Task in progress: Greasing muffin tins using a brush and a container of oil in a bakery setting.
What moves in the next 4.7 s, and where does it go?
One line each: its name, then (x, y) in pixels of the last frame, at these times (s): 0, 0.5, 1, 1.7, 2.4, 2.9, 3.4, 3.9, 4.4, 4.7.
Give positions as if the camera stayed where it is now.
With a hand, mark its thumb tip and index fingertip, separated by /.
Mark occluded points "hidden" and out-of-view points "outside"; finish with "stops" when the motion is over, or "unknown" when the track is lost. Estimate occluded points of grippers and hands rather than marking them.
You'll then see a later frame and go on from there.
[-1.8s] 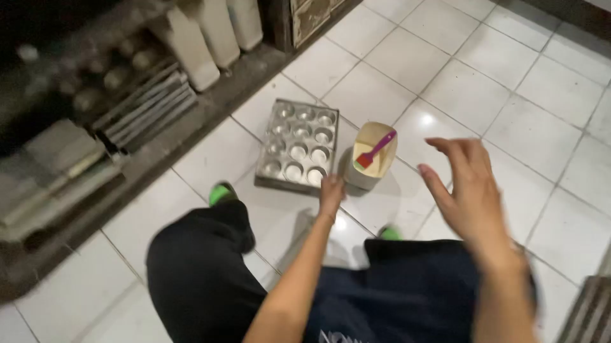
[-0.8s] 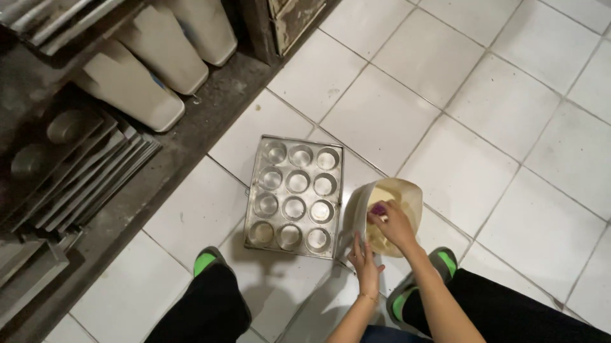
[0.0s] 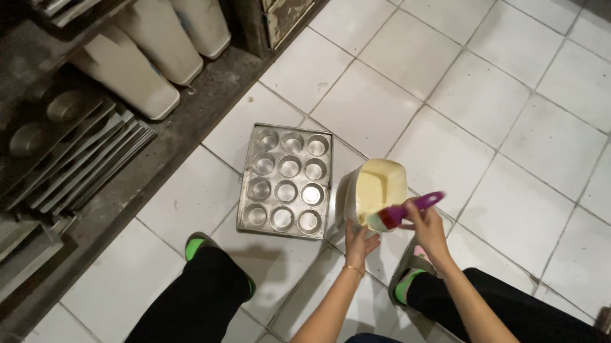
purple-handled pastry brush: (406, 210) (429, 198) (397, 225) (393, 210) (419, 195) (428, 189) (414, 195) (409, 203) (374, 188) (288, 266)
plastic tub of yellow grease: (376, 194) (381, 199) (368, 199) (360, 200) (361, 201) (359, 198) (365, 221) stops
twelve-cup metal muffin tin: (286, 180) (286, 180) (286, 180) (286, 180) (286, 180) (286, 180) (284, 188) (291, 181) (256, 133) (265, 152)
left hand: (364, 225)/(350, 218) (362, 225)/(348, 216) (361, 220)/(351, 216) (353, 218)/(347, 215) (344, 216)/(348, 215) (361, 221)/(342, 209) (274, 234)/(272, 236) (274, 211)/(286, 217) (194, 159)/(203, 145) (160, 160)/(184, 138)
right hand: (411, 203)/(405, 204) (429, 193)/(433, 194) (399, 222)/(399, 220) (394, 212)/(390, 206) (422, 192)/(418, 190) (427, 186)/(428, 183) (420, 189)/(419, 187) (414, 197)/(411, 195) (379, 185)/(370, 178) (276, 269)/(264, 257)

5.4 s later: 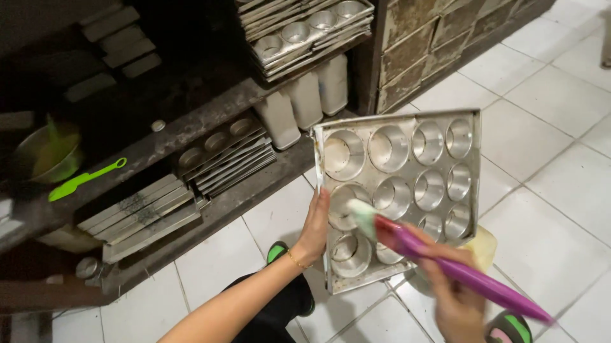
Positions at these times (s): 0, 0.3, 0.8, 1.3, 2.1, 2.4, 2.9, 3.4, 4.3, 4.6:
purple-handled pastry brush: (434, 259) (388, 282) (432, 220) (477, 231) (490, 268) (433, 281) (500, 278) (431, 281) (514, 285) (493, 284)
twelve-cup metal muffin tin: (399, 195) (399, 211) (419, 238) (407, 247) (404, 231) (404, 231) (399, 212) (391, 203) (378, 199) (372, 197)
left hand: (323, 192)/(331, 177) (329, 206)/(332, 188) (340, 215)/(346, 203) (353, 226)/(347, 202) (339, 204)/(351, 206) (340, 203)/(355, 204) (326, 188)/(342, 190) (324, 183)/(342, 185) (302, 169)/(325, 174) (297, 168)/(317, 172)
right hand: (433, 259)/(432, 248) (374, 273)/(370, 260) (422, 217)/(420, 203) (441, 238)/(434, 223) (465, 264)/(461, 249) (426, 275)/(422, 259) (473, 273)/(468, 262) (419, 281)/(416, 269) (486, 282)/(484, 269) (483, 281)/(484, 268)

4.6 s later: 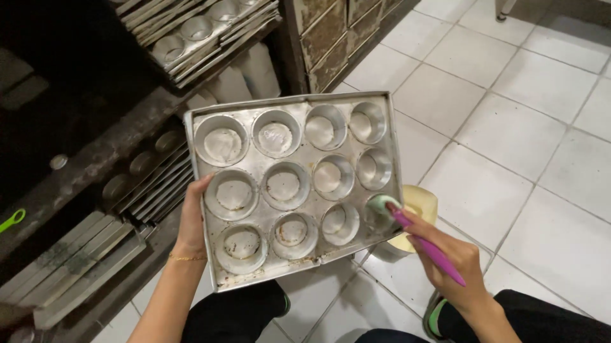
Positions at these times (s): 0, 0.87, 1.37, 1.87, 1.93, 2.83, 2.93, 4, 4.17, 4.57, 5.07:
purple-handled pastry brush: (420, 240) (420, 225) (431, 201) (484, 199) (504, 188) (463, 209) (437, 214) (435, 209) (493, 201) hidden hidden
twelve-cup metal muffin tin: (298, 185) (329, 208) (331, 219) (332, 219) (329, 213) (316, 203) (315, 205) (301, 186) (340, 182) (466, 150) hidden
left hand: (207, 177)/(234, 175) (250, 199)/(272, 205) (260, 208)/(280, 205) (262, 209)/(274, 200) (253, 206)/(271, 203) (224, 192)/(251, 195) (226, 191)/(250, 193) (219, 185)/(247, 182) (249, 178)/(276, 179) (423, 121)/(439, 130) (302, 121)/(297, 102)
right hand: (412, 239)/(410, 227) (395, 240)/(385, 233) (415, 201)/(413, 188) (469, 201)/(464, 195) (489, 195)/(487, 186) (449, 210)/(444, 200) (427, 213)/(424, 203) (432, 212)/(427, 203) (479, 195)/(471, 187) unknown

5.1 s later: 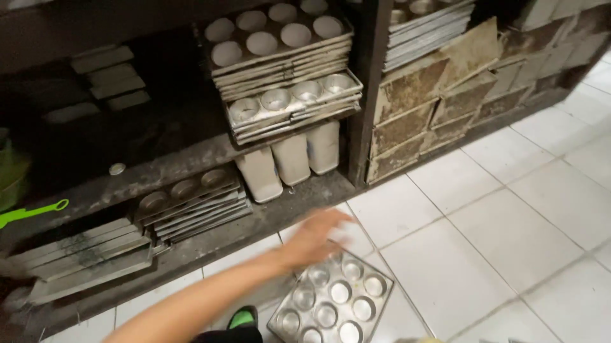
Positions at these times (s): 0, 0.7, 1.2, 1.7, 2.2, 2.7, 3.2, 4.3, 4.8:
purple-handled pastry brush: hidden (403, 127) (327, 118) (324, 95) (344, 102) (356, 117) (371, 136) (361, 220) (314, 157)
stack of muffin tins with paper liners: (277, 46) (295, 67) (304, 81) (301, 81) (321, 87) (276, 89) (292, 79) (285, 61) (301, 72)
stack of bare metal muffin tins: (294, 107) (294, 107) (294, 107) (294, 107) (294, 107) (294, 107) (294, 107) (294, 107) (307, 109)
left hand: (349, 243)/(353, 222) (220, 85)/(230, 86) (225, 96)/(235, 91) (242, 103)/(249, 101) (276, 122)/(273, 122) (262, 122)/(261, 124) (248, 129)/(245, 133) (263, 82)/(249, 58) (225, 47)/(220, 39)
right hand: (591, 299)/(571, 289) (349, 95)/(344, 111) (328, 72)/(314, 94) (315, 54)/(313, 66) (337, 62)/(332, 76) unknown

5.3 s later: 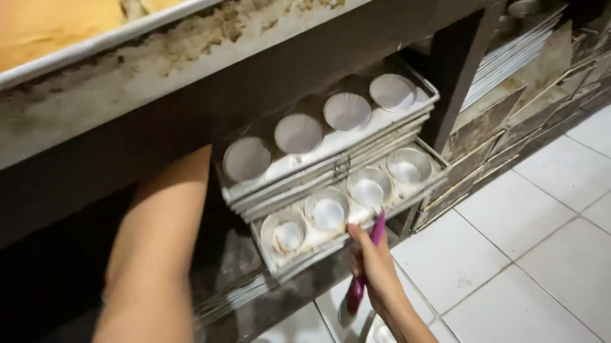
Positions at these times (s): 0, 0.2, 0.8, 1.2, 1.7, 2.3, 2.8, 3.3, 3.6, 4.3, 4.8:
purple-handled pastry brush: (364, 267) (379, 290) (371, 285) (364, 263) (393, 278) outside outside outside outside outside outside
twelve-cup metal muffin tin: (380, 333) (380, 333) (380, 333) (380, 333) (380, 333) (380, 333) (360, 338) (378, 329) (384, 338) outside outside
stack of muffin tins with paper liners: (325, 138) (332, 144) (328, 145) (326, 139) (329, 149) stops
stack of bare metal muffin tins: (351, 208) (359, 222) (350, 221) (343, 209) (376, 249) stops
left hand: (241, 74)/(232, 59) (245, 121)/(236, 105) (219, 156)/(209, 139) (197, 85)/(187, 69) (166, 156)/(154, 136) outside outside outside outside outside outside
right hand: (353, 227)/(355, 228) (363, 245)/(370, 254) (351, 238)/(356, 254) (344, 219)/(349, 236) (366, 245)/(377, 227) outside outside outside outside outside outside

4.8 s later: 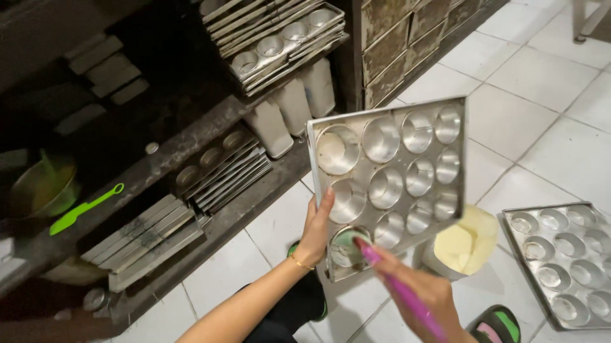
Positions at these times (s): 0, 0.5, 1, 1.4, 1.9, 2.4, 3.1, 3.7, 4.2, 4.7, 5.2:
purple-handled pastry brush: (393, 281) (398, 264) (450, 256) (430, 240) (510, 234) (458, 234) (428, 281) (424, 312) (438, 310) (454, 318) (497, 284)
twelve-cup metal muffin tin: (391, 183) (388, 223) (415, 236) (414, 254) (401, 236) (399, 249) (397, 234) (399, 217) (397, 209) (388, 205) (390, 227)
left hand: (327, 193)/(331, 186) (339, 208)/(346, 204) (348, 219)/(347, 207) (366, 238)/(365, 211) (342, 219)/(346, 211) (349, 224)/(356, 211) (347, 211)/(353, 201) (330, 196)/(344, 197) (324, 197)/(336, 196) (319, 189)/(332, 192) (327, 198)/(339, 205)
right hand: (383, 271)/(376, 255) (389, 267)/(385, 252) (434, 256)/(427, 248) (419, 238)/(412, 220) (482, 233)/(475, 220) (438, 241)/(428, 225) (422, 281)/(413, 268) (418, 301)/(409, 288) (422, 308)/(419, 294) (442, 318)/(429, 297) (472, 278)/(468, 264)

